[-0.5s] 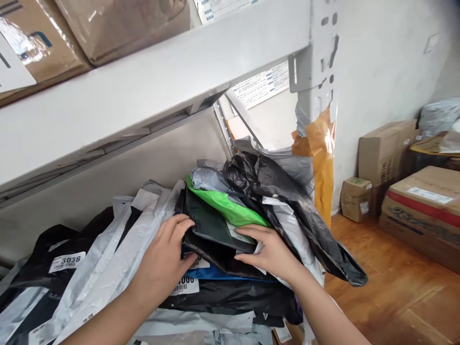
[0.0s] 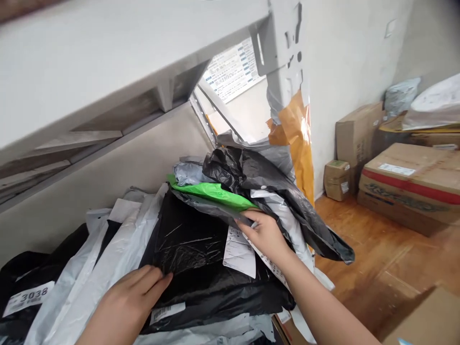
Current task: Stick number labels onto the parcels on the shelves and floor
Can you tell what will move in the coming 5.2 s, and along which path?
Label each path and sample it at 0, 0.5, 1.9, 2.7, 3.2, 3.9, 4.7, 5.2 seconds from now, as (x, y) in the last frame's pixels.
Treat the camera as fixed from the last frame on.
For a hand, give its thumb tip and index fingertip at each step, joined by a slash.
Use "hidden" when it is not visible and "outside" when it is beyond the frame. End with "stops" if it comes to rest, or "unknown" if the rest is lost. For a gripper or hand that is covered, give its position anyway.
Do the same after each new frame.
strip of number labels: (273, 268) (270, 260) (271, 255) hidden hidden (240, 281) (258, 296) (247, 291)
bright green mailer bag: (214, 195) (212, 197) (218, 188) (204, 234) (202, 232) (192, 231) (177, 233) (175, 233)
flat black mailer bag: (194, 249) hidden (200, 257) (192, 286) stops
dark green-grey mailer bag: (208, 208) (208, 209) (213, 204) (185, 276) stops
number label 4008: hidden hidden hidden (203, 246) (203, 246) (201, 248) (196, 254) (199, 248)
right hand: (238, 220)/(233, 223) (239, 223)/(234, 223) (239, 214)/(243, 225) (232, 256)/(220, 259) (231, 258)/(220, 259) (201, 241)/(207, 233) (187, 252)/(181, 254) (196, 238)/(199, 240)

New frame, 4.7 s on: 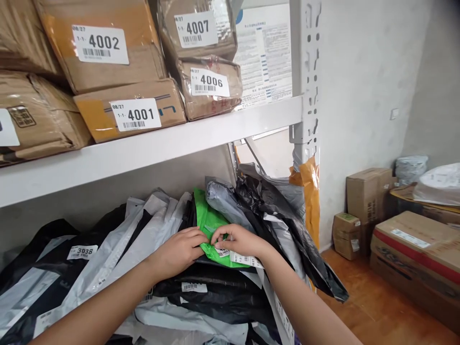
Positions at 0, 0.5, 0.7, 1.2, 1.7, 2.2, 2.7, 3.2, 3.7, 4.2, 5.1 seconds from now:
strip of number labels: (270, 292) (260, 287) (259, 289) (258, 289) (256, 289) (266, 310) (295, 344) outside (306, 334) (269, 286) (260, 340)
bright green mailer bag: (213, 228) (213, 227) (213, 227) (212, 223) (214, 229) (219, 237) (236, 230) (246, 227) (260, 220) (256, 217) (224, 223)
dark green-grey mailer bag: (212, 265) (212, 265) (212, 265) (212, 265) (212, 265) (212, 265) (224, 248) (238, 236) (248, 220) (247, 219) (218, 248)
number label 4008: (222, 249) (225, 245) (227, 246) (230, 247) (234, 245) (248, 255) (289, 283) (278, 308) (286, 303) (230, 266) (202, 264)
left hand: (197, 253)/(203, 255) (198, 251)/(205, 256) (203, 251)/(206, 255) (210, 250)/(210, 253) (210, 256)/(201, 262) (206, 259)/(198, 266) (204, 246)/(217, 227) (232, 216)/(228, 216) (249, 195)/(245, 201) (246, 199)/(242, 205) (202, 266)/(203, 268)
right hand: (216, 246)/(210, 246) (224, 237)/(225, 240) (229, 238)/(228, 241) (226, 245)/(224, 230) (236, 240)/(234, 241) (253, 251)/(251, 252) (294, 275)/(295, 279) (274, 307)/(272, 289) (277, 306)/(275, 268) (231, 265)/(231, 267) (252, 240)/(255, 254)

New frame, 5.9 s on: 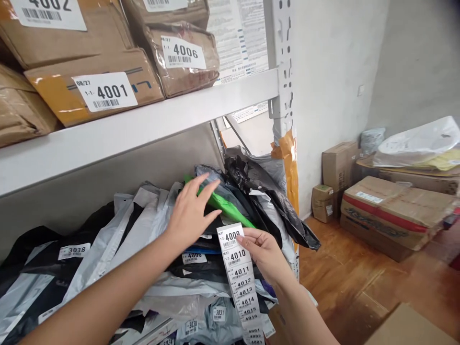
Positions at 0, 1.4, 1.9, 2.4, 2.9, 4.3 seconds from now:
strip of number labels: (242, 285) (257, 237) (251, 271) (243, 278) (224, 253) (222, 265)
bright green mailer bag: (226, 207) hidden (241, 195) (242, 196) (230, 203) (221, 210)
number label 4009: (231, 237) (257, 208) (236, 261) (236, 274) (214, 231) hidden
number label 4010: (236, 257) (258, 218) (248, 265) (236, 253) (225, 241) (210, 226)
number label 4011: (240, 273) (257, 237) (249, 244) (240, 252) (229, 262) (214, 245)
number label 4012: (243, 285) (259, 252) hidden hidden hidden (223, 263)
number label 4013: (245, 293) hidden hidden hidden hidden (231, 281)
number label 4014: (247, 303) hidden hidden hidden hidden (238, 296)
right hand: (236, 237)/(229, 234) (258, 208)/(249, 205) (244, 260)/(246, 258) (245, 272)/(246, 269) (221, 225)/(214, 234) (216, 225)/(211, 236)

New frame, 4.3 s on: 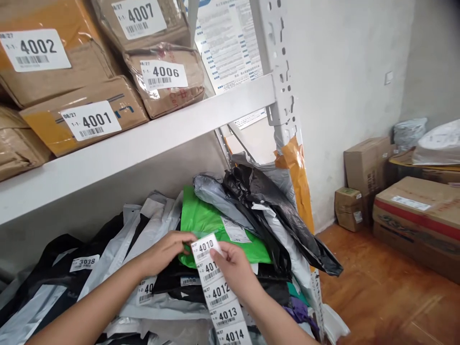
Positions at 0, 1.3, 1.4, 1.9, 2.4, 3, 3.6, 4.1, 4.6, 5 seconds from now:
strip of number labels: (219, 292) (247, 263) (258, 252) (271, 254) (248, 265) (219, 278) (240, 292) (280, 254) (270, 252) (255, 267)
bright green mailer bag: (219, 228) (230, 224) (217, 248) stops
blue-grey mailer bag: (219, 199) (219, 199) (219, 199) (221, 197) (206, 200) (197, 202) (211, 206) (203, 197) stops
number label 4011: (211, 268) (243, 258) (245, 229) (260, 236) (229, 232) (209, 229) (215, 223) (206, 220) stops
number label 4012: (219, 291) (257, 234) (259, 231) (273, 235) (236, 244) (204, 255) (211, 270) (270, 216) (257, 223) (237, 222)
number label 4013: (226, 315) (262, 265) (265, 262) (280, 264) (247, 264) (216, 268) (230, 284) (274, 235) (265, 246) (243, 238)
number label 4014: (233, 336) hidden hidden hidden (257, 279) (218, 291) (245, 304) (281, 255) (274, 258) (266, 254)
left hand: (190, 247)/(200, 253) (196, 252)/(206, 247) (193, 238)/(207, 229) (204, 195)/(214, 186) (197, 245)/(215, 243) (213, 220)/(211, 226) (211, 217)/(209, 216) (235, 200)/(235, 202) (234, 230)/(231, 231) (241, 218)/(236, 222)
right hand: (211, 247)/(209, 257) (247, 266)/(246, 275) (250, 241)/(247, 249) (261, 248)/(258, 246) (230, 233)/(227, 230) (207, 227)/(215, 236) (218, 254)/(225, 259) (270, 218)/(268, 219) (258, 229)/(251, 226) (240, 215)/(245, 231)

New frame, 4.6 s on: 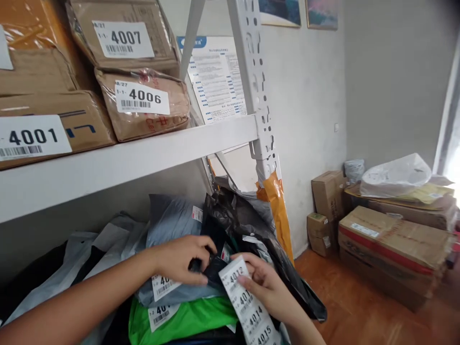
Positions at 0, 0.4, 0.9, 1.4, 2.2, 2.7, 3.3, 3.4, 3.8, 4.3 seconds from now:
strip of number labels: (249, 307) (231, 327) outside (265, 321) (231, 327) (249, 324) (224, 308) (233, 314) (235, 320) (209, 326)
crinkled black mailer bag: (224, 213) (224, 213) (224, 213) (224, 213) (224, 213) (236, 216) (223, 223) (221, 225) (213, 225) (222, 223)
number label 4012: (235, 275) (212, 268) (209, 265) (216, 272) (216, 272) (216, 272) hidden hidden hidden hidden
number label 4013: (244, 298) (219, 284) (228, 273) (244, 264) (223, 261) hidden hidden hidden hidden hidden
number label 4014: (254, 317) (244, 312) (234, 306) (253, 291) (223, 281) (236, 269) (217, 255) (225, 262) (226, 245) (210, 249)
left hand: (208, 275)/(205, 275) (218, 255)/(212, 260) (214, 249)/(214, 231) (218, 259)/(214, 272) (219, 253)/(219, 250) (214, 219)/(225, 215) (192, 245)/(206, 252) (196, 233)/(212, 235) (201, 252)/(201, 257) (210, 240)/(204, 238)
right hand: (236, 275)/(229, 268) (217, 253)/(222, 274) (228, 281)/(246, 297) (248, 267)/(260, 282) (221, 272)/(224, 276) (242, 275)/(252, 286) (216, 257)/(215, 263) (222, 261)/(223, 269) (227, 248)/(228, 244) (209, 257)/(210, 257)

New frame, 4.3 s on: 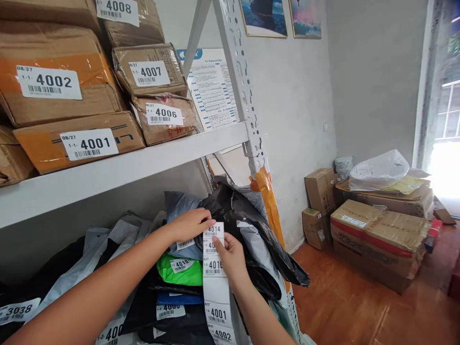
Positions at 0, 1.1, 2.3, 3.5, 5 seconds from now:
strip of number labels: (216, 286) (223, 284) (252, 312) (260, 268) (300, 232)
crinkled black mailer bag: (223, 211) (221, 210) (219, 231) (178, 219) (178, 219)
white mailer bag: (255, 247) (255, 247) (255, 247) (242, 240) hidden
long dark grey mailer bag: (272, 240) (272, 240) (272, 240) (262, 232) (266, 217)
number label 4014: (214, 230) (212, 230) (208, 240) (186, 225) (186, 225)
left hand: (214, 225)/(209, 225) (205, 224)/(210, 225) (208, 236)/(207, 226) (228, 246)/(229, 252) unknown
right hand: (214, 235)/(214, 238) (213, 231)/(213, 234) (229, 265)/(238, 278) (263, 250)/(264, 249) (277, 223)/(276, 214)

